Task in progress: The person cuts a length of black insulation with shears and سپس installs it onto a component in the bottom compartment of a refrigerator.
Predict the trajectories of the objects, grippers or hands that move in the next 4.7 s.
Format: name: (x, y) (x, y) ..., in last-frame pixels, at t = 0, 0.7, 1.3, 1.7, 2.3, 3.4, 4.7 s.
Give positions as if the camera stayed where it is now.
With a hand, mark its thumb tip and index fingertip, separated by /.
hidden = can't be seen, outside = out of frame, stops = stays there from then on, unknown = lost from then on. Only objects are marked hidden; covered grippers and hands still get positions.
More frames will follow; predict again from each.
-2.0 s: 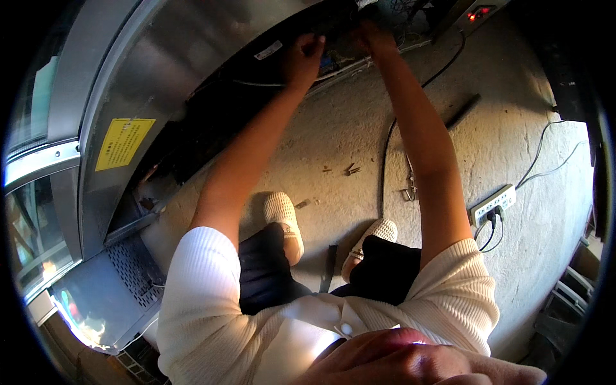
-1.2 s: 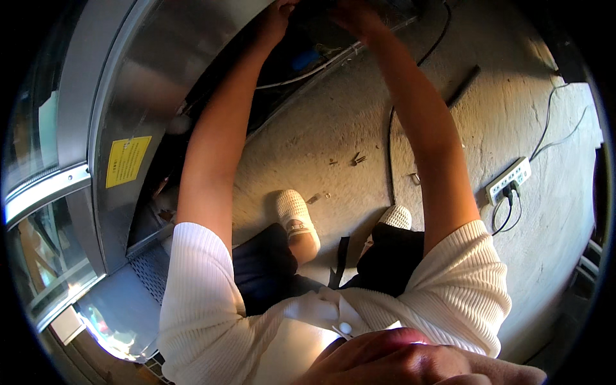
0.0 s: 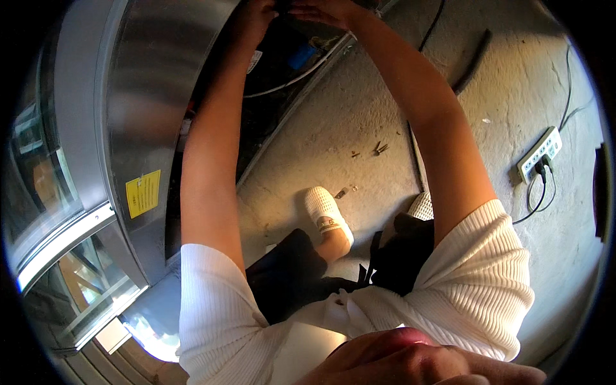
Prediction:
left hand: (273, 11)/(270, 3) (270, 19)/(271, 6) (265, 21)/(266, 12) (264, 22)/(263, 16) (278, 3)/outside (264, 5)/outside (258, 24)/(264, 20)
right hand: outside (304, 13)/(298, 16) (298, 16)/(294, 20) outside outside outside (293, 25)/(281, 16)

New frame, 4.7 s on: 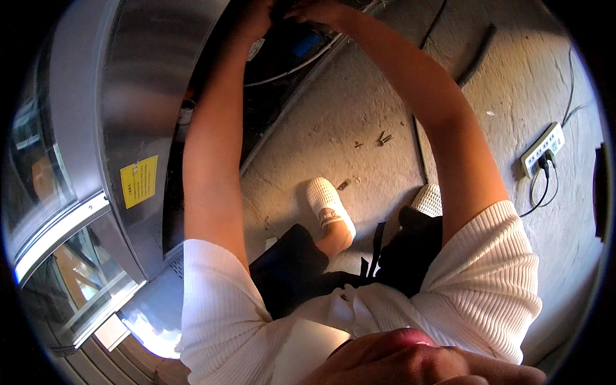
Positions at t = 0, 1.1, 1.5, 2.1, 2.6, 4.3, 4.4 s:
left hand: (258, 15)/(265, 11) outside outside outside outside outside outside
right hand: (294, 16)/(281, 8) outside outside outside outside outside outside

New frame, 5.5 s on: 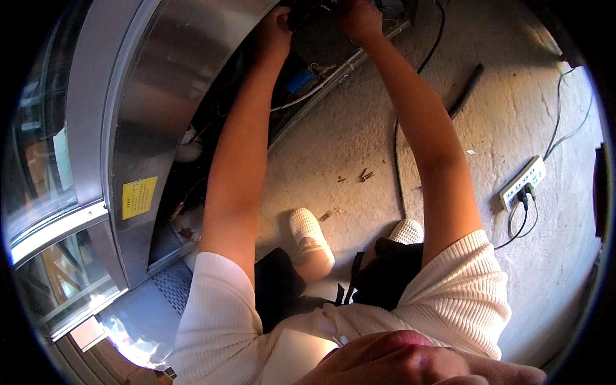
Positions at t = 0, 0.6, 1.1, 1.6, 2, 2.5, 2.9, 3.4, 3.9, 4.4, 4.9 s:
black insulation sleeve with silver foil: (306, 10) (309, 12) (308, 15) (302, 18) (313, 19) (328, 10) (326, 7) (319, 4) (321, 1) (324, 4) (329, 3)
left hand: (288, 18)/(289, 8) (290, 19)/(294, 11) (292, 19)/(291, 17) (283, 18)/(286, 16) (299, 13)/(297, 8) (314, 1)/(306, 4) (302, 2)/(295, 1) (293, 5)/(288, 2) (303, 10)/outside (311, 14)/outside (318, 65)/(324, 46)
right hand: (338, 4)/outside (326, 6)/outside (314, 17)/outside (316, 16)/(327, 8) (318, 13)/(317, 11) (334, 11)/(331, 4) (344, 6)/outside (323, 11)/outside outside outside (446, 137)/(447, 137)

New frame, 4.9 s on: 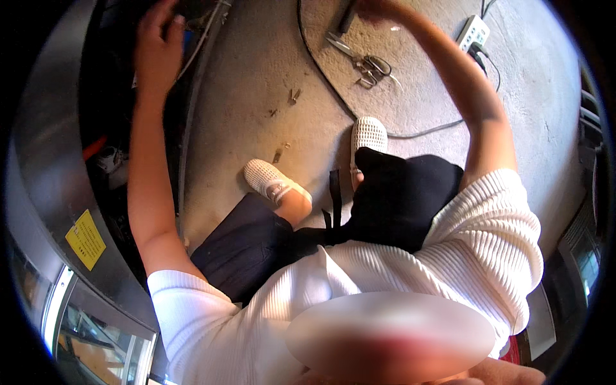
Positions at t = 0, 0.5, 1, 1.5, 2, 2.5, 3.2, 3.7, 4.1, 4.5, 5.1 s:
black-handled metal shears: (363, 63) (365, 60) (364, 56) (356, 57) (316, 14) (281, 2) outside outside outside outside outside
left hand: (178, 18)/outside (279, 27)/(284, 17) (339, 80)/(343, 78) (349, 44)/(346, 50) (320, 15)/(330, 18) (285, 9)/(296, 12) outside outside outside outside outside
right hand: (361, 26)/(362, 26) (371, 74)/(379, 67) (364, 81)/(378, 73) (363, 69)/(366, 70) (337, 17)/(345, 10) (327, 15)/(322, 7) outside outside outside outside outside

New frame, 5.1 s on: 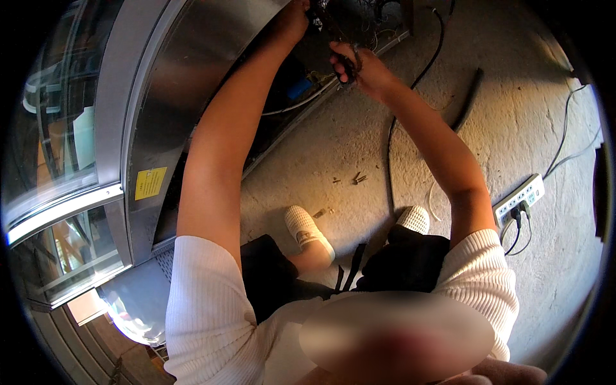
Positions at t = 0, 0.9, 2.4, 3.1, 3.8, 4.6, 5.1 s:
black-handled metal shears: (339, 45) (349, 46) (400, 138) stops
black insulation sleeve with silver foil: (317, 13) (315, 15) (316, 17) (320, 15) (306, 20) (308, 28) (300, 24)
left hand: (294, 12)/(298, 6) (292, 10)/(292, 5) (287, 1)/outside (299, 7)/outside (295, 12)/(287, 18) (298, 23)/(294, 32) (292, 18)/(298, 12)
right hand: (333, 44)/(333, 61) (343, 47)/(345, 62) (327, 19)/(324, 13) (338, 7)/(345, 1) (331, 17)/(321, 14) (319, 24)/(321, 28) (308, 27)/(310, 28)

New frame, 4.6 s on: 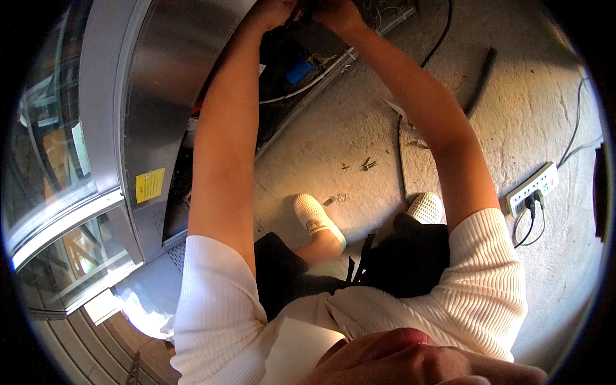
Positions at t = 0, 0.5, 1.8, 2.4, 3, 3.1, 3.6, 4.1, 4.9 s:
black-handled metal shears: (407, 122) (407, 122) (407, 122) (407, 122) (407, 122) (407, 122) (415, 120) (411, 137) (389, 23)
black insulation sleeve with silver foil: (302, 10) (294, 6) (301, 3) outside outside outside outside stops
left hand: (292, 5)/(288, 15) (284, 1)/outside outside outside outside outside outside outside outside
right hand: (314, 4)/(316, 8) (303, 8)/(305, 9) outside/(310, 0) outside (406, 41)/(409, 41) (420, 88)/(425, 88) (428, 133)/(430, 124) (420, 140)/(422, 130) (375, 53)/(397, 31)

